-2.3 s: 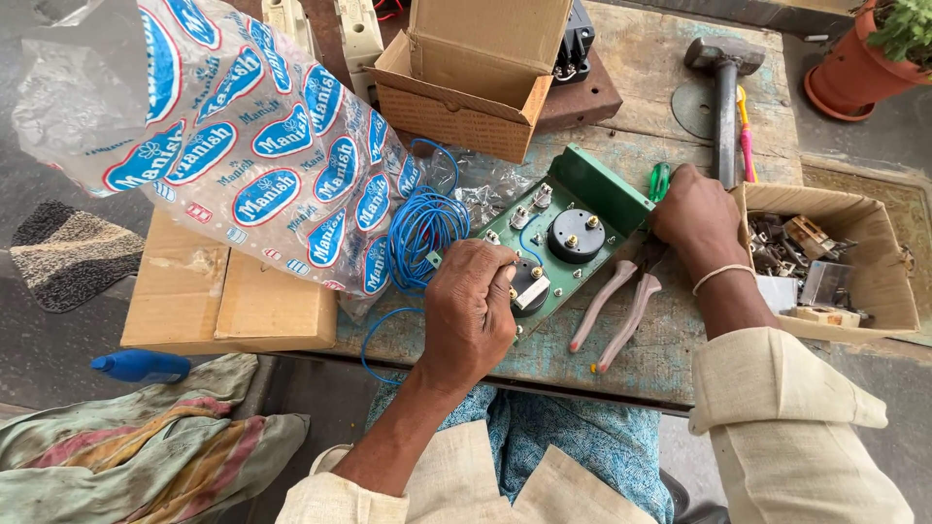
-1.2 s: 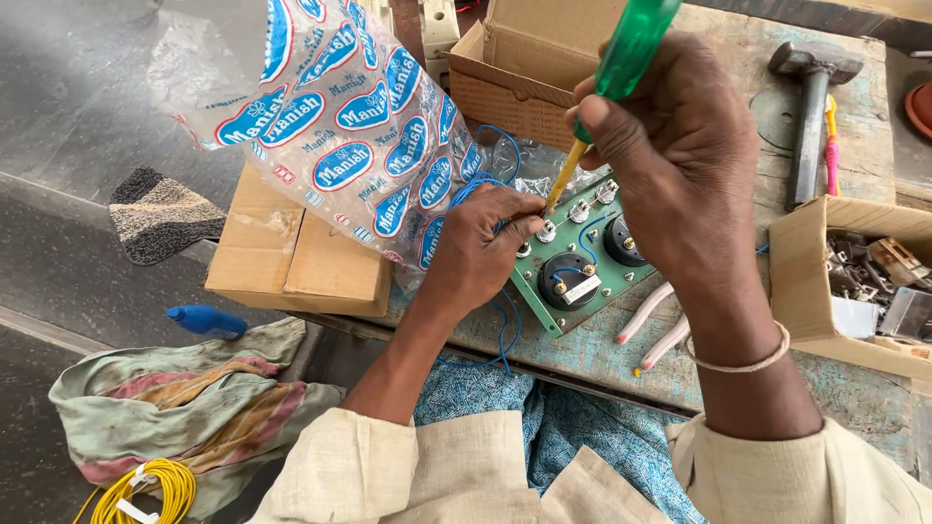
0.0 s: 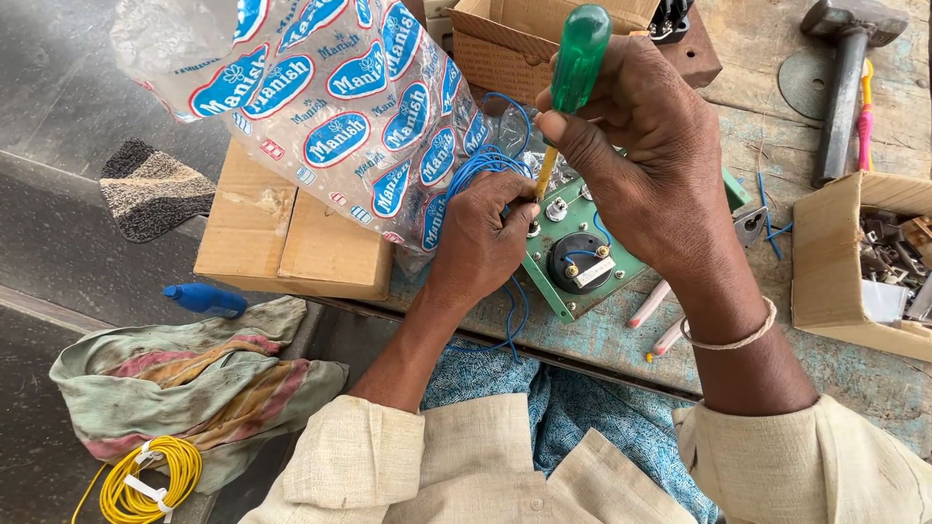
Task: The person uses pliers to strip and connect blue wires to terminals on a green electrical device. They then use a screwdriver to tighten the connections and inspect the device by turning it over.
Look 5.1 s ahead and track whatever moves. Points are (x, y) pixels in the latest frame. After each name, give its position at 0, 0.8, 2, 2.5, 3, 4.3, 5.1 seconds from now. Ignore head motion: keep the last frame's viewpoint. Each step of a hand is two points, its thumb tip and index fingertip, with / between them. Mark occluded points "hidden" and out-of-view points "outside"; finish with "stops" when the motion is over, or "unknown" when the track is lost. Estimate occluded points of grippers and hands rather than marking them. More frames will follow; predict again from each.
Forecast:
right hand: (544, 125)/(569, 88) (545, 122)/(571, 71) (535, 130)/(561, 84) (540, 128)/(556, 73) (546, 140)/(560, 92) (543, 148)/(552, 108) (535, 162)/(548, 123)

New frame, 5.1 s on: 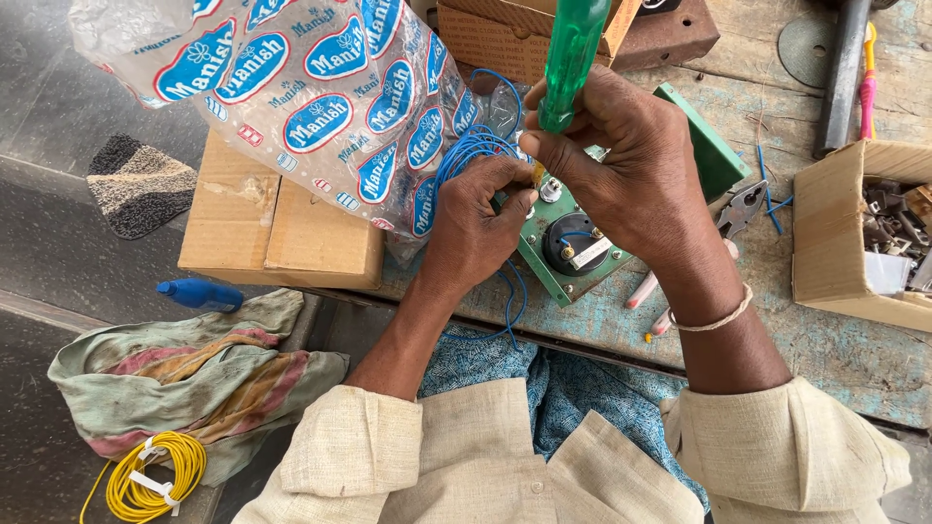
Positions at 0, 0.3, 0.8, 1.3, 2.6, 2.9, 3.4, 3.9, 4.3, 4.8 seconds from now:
green-handled screwdriver: (558, 105) (561, 104) (564, 104) (561, 101) (562, 106) (581, 104) (583, 105) (576, 109) (534, 102) (461, 101)
green metal electrical device panel: (606, 223) (607, 223) (609, 223) (609, 224) (607, 228) (608, 227) (609, 227) (610, 227) (597, 202) (597, 202)
left hand: (533, 195)/(534, 175) (532, 197)/(535, 177) (539, 194)/(540, 178) (539, 194)/(537, 177) (550, 191)/(538, 185) (548, 186)/(553, 175) (562, 184)/(554, 174) (571, 183)/(559, 166) (551, 177)/(546, 172) (515, 168)/(514, 166)
right hand: (523, 145)/(535, 104) (524, 143)/(536, 103) (531, 138)/(532, 88) (534, 147)/(554, 120) (528, 155)/(543, 136) (536, 151)/(547, 105) (538, 152)/(560, 91) (538, 142)/(551, 89) (644, 222)/(637, 210) (542, 233)/(534, 216)

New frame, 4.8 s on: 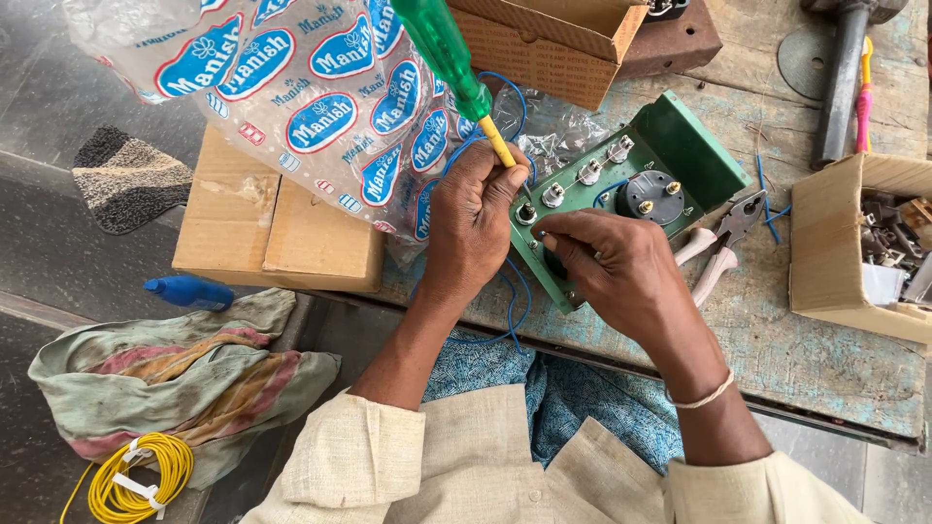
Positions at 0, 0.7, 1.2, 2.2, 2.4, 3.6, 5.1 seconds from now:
green-handled screwdriver: (470, 99) (464, 102) (468, 102) (480, 105) (473, 103) (559, 94) (569, 98)
left hand: (523, 168)/(522, 166) (517, 168)/(518, 164) (519, 167)/(521, 167) (524, 167)/(525, 164) (521, 168)/(524, 165) (556, 180)/(561, 152) (553, 193)/(550, 178)
right hand: (551, 235)/(542, 217) (556, 217)/(550, 202) (554, 221)/(550, 206) (549, 217)/(539, 204) (546, 211)/(541, 199) (537, 133)/(558, 64) (545, 129)/(562, 79)

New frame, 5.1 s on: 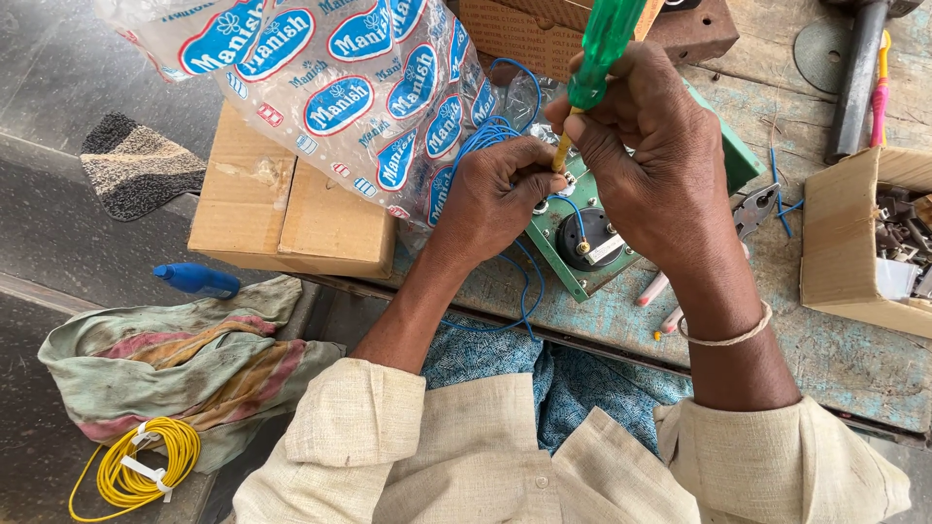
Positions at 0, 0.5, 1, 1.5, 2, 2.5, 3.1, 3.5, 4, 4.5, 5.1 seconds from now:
green-handled screwdriver: (587, 87) (600, 90) (615, 87) (620, 92) (623, 100) (623, 104) (627, 108) (628, 100) (629, 98) (623, 91) (633, 85)
left hand: (567, 184)/(563, 169) (565, 188)/(568, 180) (528, 205)/(569, 177) (528, 207)/(566, 185) (532, 211)/(564, 193) (532, 206)/(563, 193) (534, 206)/(563, 191) (532, 204)/(564, 190) stops
right hand: (565, 117)/(584, 67) (577, 127)/(675, 13) (600, 104)/(679, 3) (617, 136)/(691, 36) (595, 107)/outside (597, 122)/(646, 10) (597, 106)/outside (607, 100)/outside (605, 102)/outside (613, 103)/(658, 5) (618, 94)/outside

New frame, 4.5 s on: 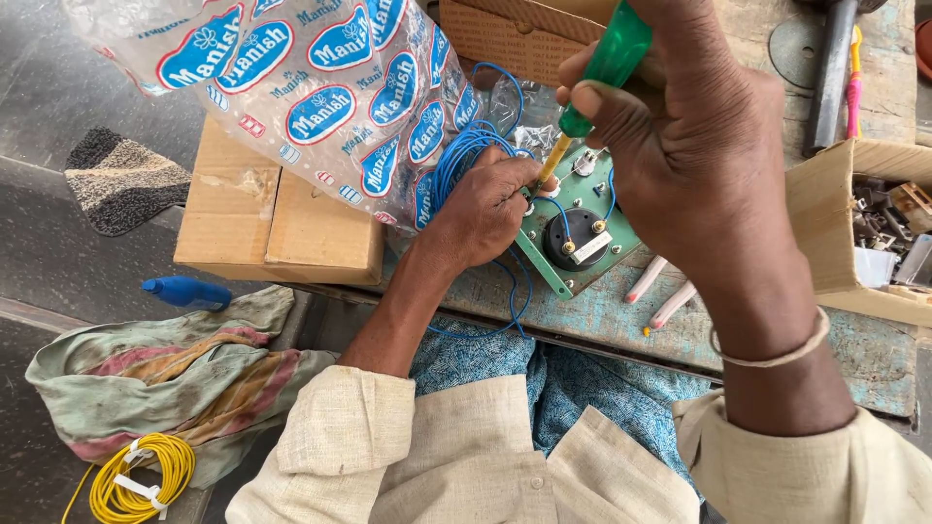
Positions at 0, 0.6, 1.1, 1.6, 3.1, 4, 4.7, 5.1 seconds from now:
green-handled screwdriver: (594, 90) (605, 83) (634, 75) (764, 176) (711, 207) stops
green metal electrical device panel: (603, 207) (608, 205) (614, 204) (613, 209) (624, 203) (618, 204) (611, 210) (618, 208)
left hand: (518, 204)/(550, 185) (516, 201)/(547, 183) (523, 203)/(550, 189) (560, 203)/(545, 200) (607, 194)/(603, 189) (514, 277)/(539, 248) (569, 289)/(582, 282) (560, 301)/(586, 277)
right hand: (584, 102)/(621, 5) (589, 93)/outside (616, 62)/outside (776, 119)/(848, 66) (627, 167)/(639, 160) (564, 234)/(599, 205) (592, 240)/(612, 196) (571, 325)/(600, 284)

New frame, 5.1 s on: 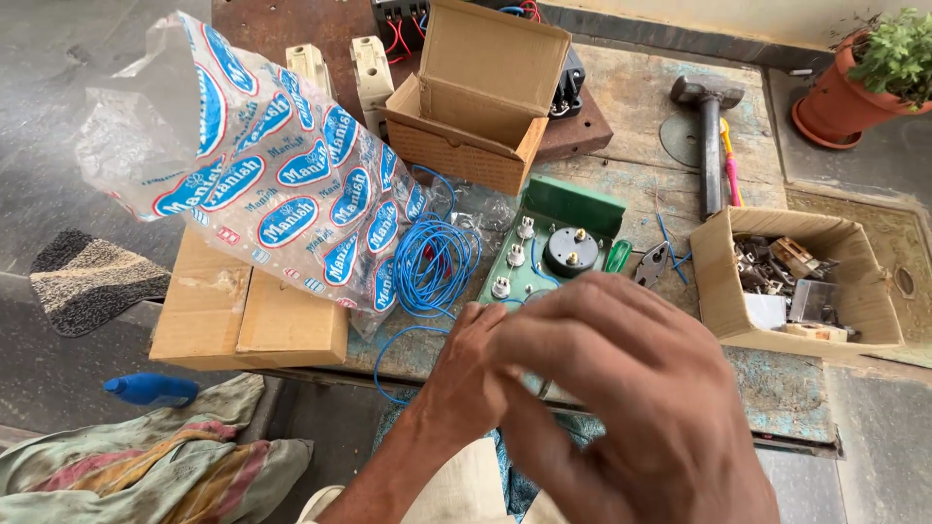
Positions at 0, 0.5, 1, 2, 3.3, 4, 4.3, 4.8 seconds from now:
green metal electrical device panel: (553, 279) (582, 285) (585, 296) (585, 297) (522, 283) (507, 273) stops
left hand: (512, 364)/(532, 341) (551, 413)/(556, 384) (562, 390)/(560, 378) (548, 297)/(538, 268) (421, 254)/(447, 228) (402, 254)/(420, 222) (404, 253)/(418, 223) (396, 248)/(415, 217)
right hand: (491, 387)/(506, 354) (538, 395)/(581, 378) (563, 278)/(590, 239) (580, 272)/(628, 234) (515, 274)/(529, 246) (629, 243)/(621, 227) (560, 293)/(576, 244) (631, 249)/(633, 236)

